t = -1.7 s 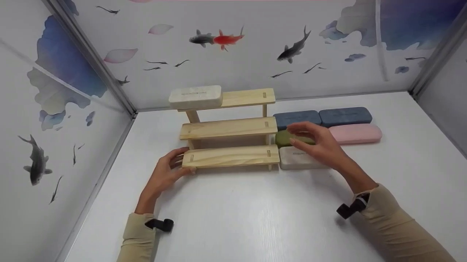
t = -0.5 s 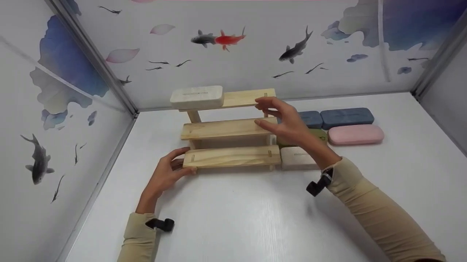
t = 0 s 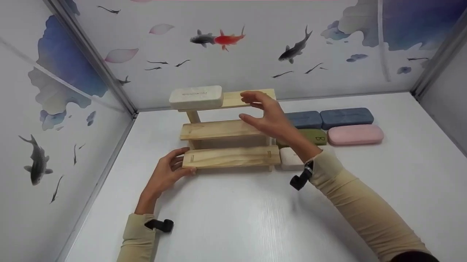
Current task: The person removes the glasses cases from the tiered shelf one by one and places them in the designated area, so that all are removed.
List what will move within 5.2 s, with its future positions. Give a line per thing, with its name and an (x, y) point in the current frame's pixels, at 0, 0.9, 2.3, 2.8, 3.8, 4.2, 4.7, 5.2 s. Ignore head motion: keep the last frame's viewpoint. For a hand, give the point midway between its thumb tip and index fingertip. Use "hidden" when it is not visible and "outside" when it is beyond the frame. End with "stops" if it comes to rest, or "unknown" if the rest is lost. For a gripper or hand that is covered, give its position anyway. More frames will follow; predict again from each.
white glasses case with printed text: (196, 97) (196, 97) (196, 97) (200, 97) (231, 98) (247, 102) (265, 106) (284, 114)
right hand: (244, 107) (231, 100) (218, 95) (220, 97) (251, 98) (267, 102) (288, 107) (308, 116)

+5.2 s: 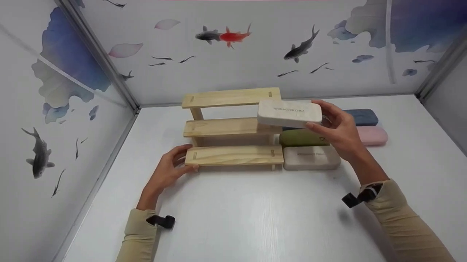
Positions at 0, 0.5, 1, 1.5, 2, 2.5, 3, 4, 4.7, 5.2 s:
white glasses case with printed text: (290, 114) (304, 123) (313, 128) (323, 131) (334, 135) (342, 139) (352, 144) (373, 147) (373, 155) (371, 157)
right hand: (313, 116) (328, 124) (337, 129) (347, 132) (358, 137) (366, 140) (376, 144) (397, 148) (395, 154) (392, 155)

